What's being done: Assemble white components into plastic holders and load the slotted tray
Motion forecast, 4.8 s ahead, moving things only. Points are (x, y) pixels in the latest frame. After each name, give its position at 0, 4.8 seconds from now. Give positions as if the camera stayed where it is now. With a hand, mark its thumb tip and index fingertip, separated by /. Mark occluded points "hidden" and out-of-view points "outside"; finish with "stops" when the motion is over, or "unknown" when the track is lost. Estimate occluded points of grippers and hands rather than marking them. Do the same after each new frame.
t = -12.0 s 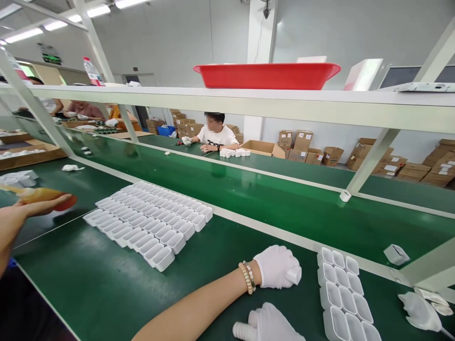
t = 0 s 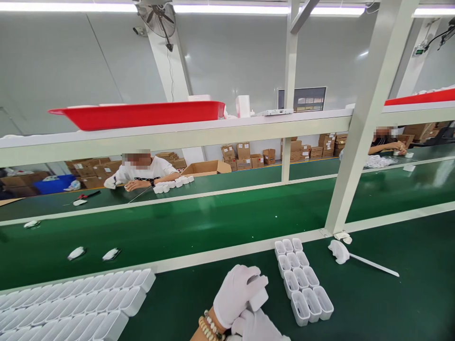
right hand: (234, 322)/(229, 330) (217, 275)/(209, 274)

